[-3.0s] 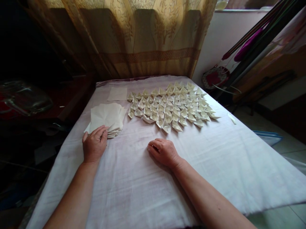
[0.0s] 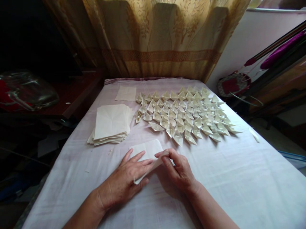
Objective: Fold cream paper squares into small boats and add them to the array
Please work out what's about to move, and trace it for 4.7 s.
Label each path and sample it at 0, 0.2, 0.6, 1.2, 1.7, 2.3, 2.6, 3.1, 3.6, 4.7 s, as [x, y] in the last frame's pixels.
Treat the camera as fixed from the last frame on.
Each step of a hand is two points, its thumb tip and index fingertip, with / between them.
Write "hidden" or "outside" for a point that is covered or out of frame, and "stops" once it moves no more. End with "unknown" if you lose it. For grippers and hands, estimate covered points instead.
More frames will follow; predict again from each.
left hand: [145, 180]/[156, 164] [146, 173]/[154, 167] [139, 161]/[141, 142] [158, 183]/[158, 160] unknown
right hand: [164, 156]/[161, 161] [164, 154]/[163, 158] [161, 152]/[159, 157] [162, 152]/[160, 146] [162, 152]/[160, 152] [160, 153]/[159, 155] [160, 153]/[159, 154] [162, 154]/[160, 152] [162, 164]/[163, 159] [167, 163]/[168, 164]

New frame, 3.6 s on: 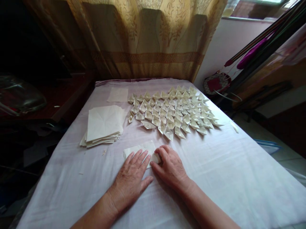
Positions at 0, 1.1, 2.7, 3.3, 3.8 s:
left hand: [151, 177]/[150, 157] [137, 188]/[144, 168] unknown
right hand: [155, 160]/[155, 155] [160, 158]/[161, 159] stops

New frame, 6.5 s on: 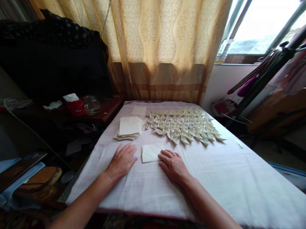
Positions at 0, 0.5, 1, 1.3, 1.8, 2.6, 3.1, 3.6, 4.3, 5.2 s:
left hand: [135, 156]/[137, 149] [152, 158]/[152, 148] [148, 160]/[148, 148] [149, 160]/[149, 148] [143, 159]/[145, 148] [157, 156]/[158, 158] [160, 159]/[157, 157] [154, 157]/[156, 158] [148, 165]/[148, 166] [153, 164]/[157, 157]
right hand: [161, 162]/[157, 157] [154, 172]/[152, 157] [165, 170]/[164, 157] [149, 161]/[148, 148] [165, 158]/[163, 148] [168, 162]/[163, 151] [164, 155]/[164, 155] [169, 159]/[166, 146] [163, 161]/[161, 162] [160, 151]/[158, 149]

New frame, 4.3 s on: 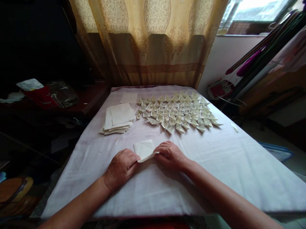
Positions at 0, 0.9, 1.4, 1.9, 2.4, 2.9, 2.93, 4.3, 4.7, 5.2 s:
left hand: [139, 162]/[140, 163] [145, 160]/[150, 152] [145, 159]/[149, 152] [145, 161]/[149, 151] [145, 159]/[149, 151] [144, 160]/[151, 153] [144, 160]/[151, 153] [132, 172]/[139, 155] [133, 169]/[137, 153] [133, 172]/[137, 155]
right hand: [156, 155]/[154, 156] [153, 144]/[151, 141] [152, 144]/[151, 141] [152, 144]/[151, 143] [151, 148]/[153, 151] [155, 149]/[151, 147] [153, 150]/[149, 147] [151, 151]/[149, 141] unknown

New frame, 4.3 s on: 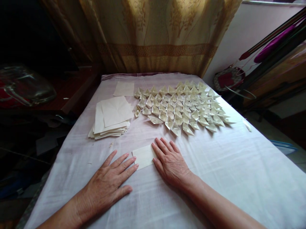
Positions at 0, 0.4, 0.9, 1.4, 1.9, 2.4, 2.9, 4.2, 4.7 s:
cream paper square: [144, 156] [145, 156] [144, 157] [144, 156] [147, 156] [150, 153] [146, 154] [152, 153] [152, 151]
left hand: [131, 188]/[139, 166] [132, 182]/[137, 162] [132, 187]/[137, 165] [131, 189]/[139, 172] [145, 169]/[144, 159] [145, 163]/[144, 164] [138, 153]/[137, 151] [147, 161]/[149, 161] [145, 152]/[148, 145]

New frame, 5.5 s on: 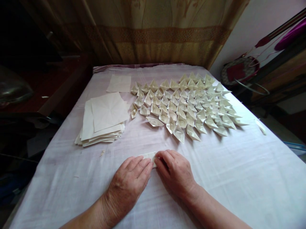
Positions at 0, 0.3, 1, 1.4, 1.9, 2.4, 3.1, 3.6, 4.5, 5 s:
cream paper square: [150, 159] [151, 159] [151, 159] [151, 159] [150, 159] [150, 160] [148, 163] [146, 163] [149, 158] [154, 151]
left hand: [146, 173]/[153, 165] [147, 173]/[153, 164] [147, 173]/[153, 164] [147, 172]/[154, 164] [148, 173]/[153, 165] [150, 176]/[154, 165] [152, 183]/[155, 170] [138, 188]/[142, 173] [143, 166]/[144, 154] [144, 153]/[150, 153]
right hand: [158, 157]/[157, 161] [157, 157]/[157, 162] [157, 158]/[156, 162] [157, 159]/[156, 160] [155, 160]/[156, 159] [158, 161]/[155, 157] [155, 182]/[148, 160] [154, 185]/[148, 161] [159, 167]/[156, 153] [158, 164]/[155, 163]

